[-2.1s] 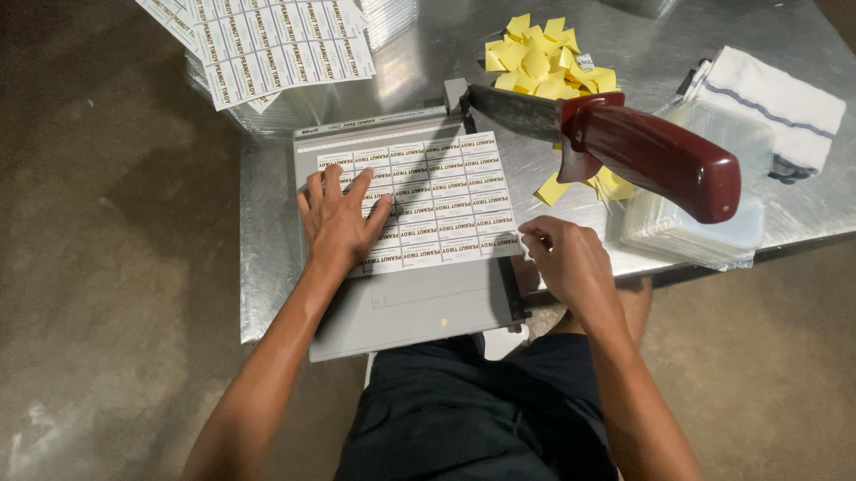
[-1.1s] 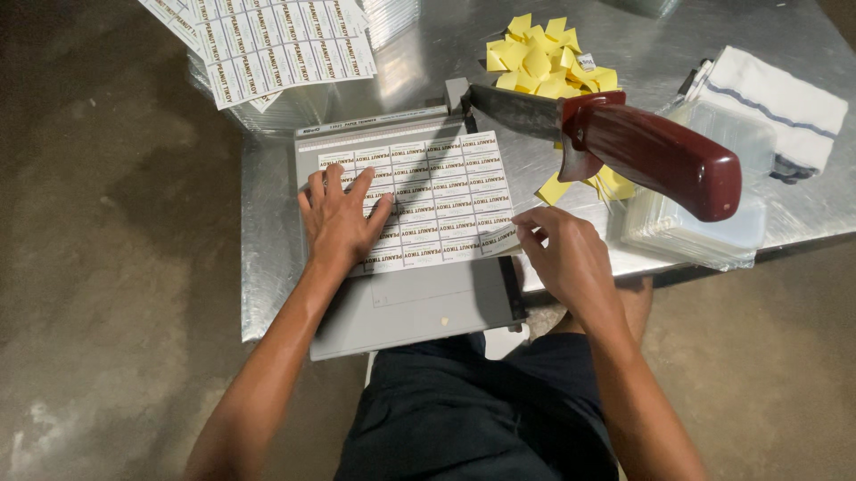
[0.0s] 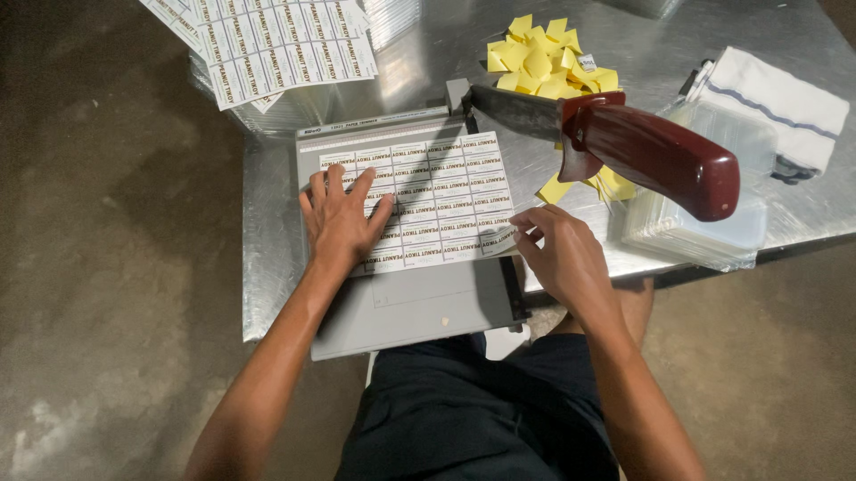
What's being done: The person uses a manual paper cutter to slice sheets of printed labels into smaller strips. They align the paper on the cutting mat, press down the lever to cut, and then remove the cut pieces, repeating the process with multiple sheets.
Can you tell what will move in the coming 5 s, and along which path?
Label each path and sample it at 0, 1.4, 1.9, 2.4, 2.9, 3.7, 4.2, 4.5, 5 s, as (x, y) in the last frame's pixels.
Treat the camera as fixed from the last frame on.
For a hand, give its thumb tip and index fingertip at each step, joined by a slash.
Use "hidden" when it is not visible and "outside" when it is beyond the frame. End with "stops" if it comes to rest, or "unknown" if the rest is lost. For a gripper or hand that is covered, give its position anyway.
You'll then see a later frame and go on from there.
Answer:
printed label sheet: (419, 204) (421, 206) (431, 204) (438, 202) stops
left hand: (390, 200)/(369, 173) (389, 199)/(370, 173) (400, 201)/(381, 173) stops
right hand: (517, 234)/(517, 219) (505, 178)/(514, 209) (517, 178)/(524, 203) (523, 173)/(529, 194) (521, 173)/(528, 195) (524, 172)/(529, 197) (529, 170)/(528, 191) (527, 159)/(530, 157) (515, 136)/(515, 123)

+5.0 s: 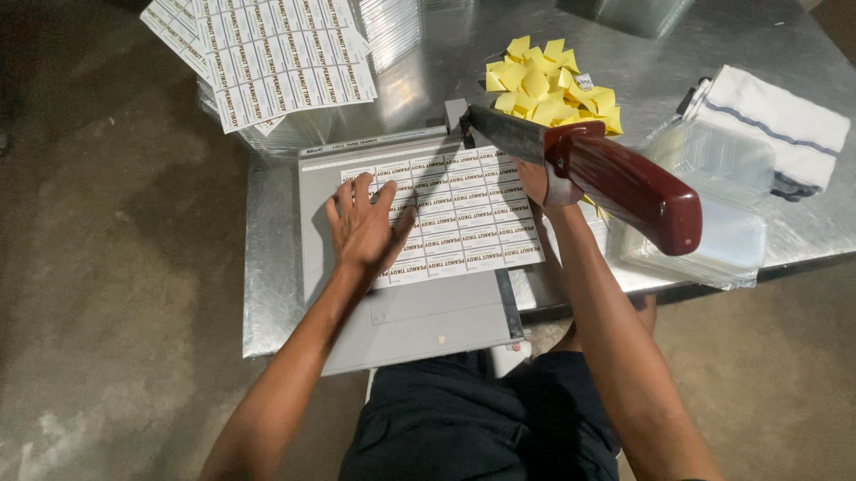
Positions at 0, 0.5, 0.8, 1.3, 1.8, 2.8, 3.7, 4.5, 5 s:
left hand: (410, 214)/(390, 186) (408, 212)/(391, 184) (408, 212)/(396, 182) (412, 214)/(400, 184) (425, 217)/(400, 189) (490, 202)/(460, 159) (490, 203)/(467, 161) stops
right hand: (518, 151)/(518, 138) (510, 153)/(515, 150) (530, 176)/(537, 170) (528, 233)/(537, 208) (502, 210)/(513, 183) (523, 271)/(522, 254) (530, 261)/(537, 239) (544, 227)/(552, 211) (557, 226)/(558, 221)

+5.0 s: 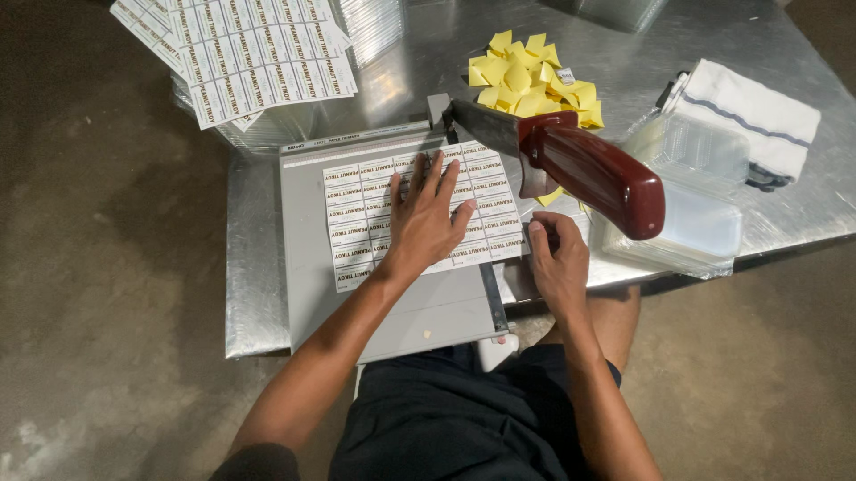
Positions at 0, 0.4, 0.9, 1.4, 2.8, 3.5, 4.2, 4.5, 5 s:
paper cutter blade lever with red handle: (542, 147) (542, 147) (542, 147) (542, 147) (542, 147) (502, 252) (496, 246) stops
left hand: (471, 203)/(452, 163) (472, 205)/(454, 163) (473, 214)/(453, 170) (473, 215)/(454, 172) (471, 215)/(451, 172) (464, 213)/(449, 171) (464, 213)/(448, 175) (459, 218)/(447, 172) (457, 217)/(447, 172)
right hand: (536, 223)/(538, 217) (537, 223)/(538, 217) (537, 223)/(537, 218) (536, 224)/(535, 220) (697, 120)/(637, 71) (539, 360)/(541, 307) (526, 360)/(536, 326) (521, 363)/(531, 331) (520, 362)/(528, 334)

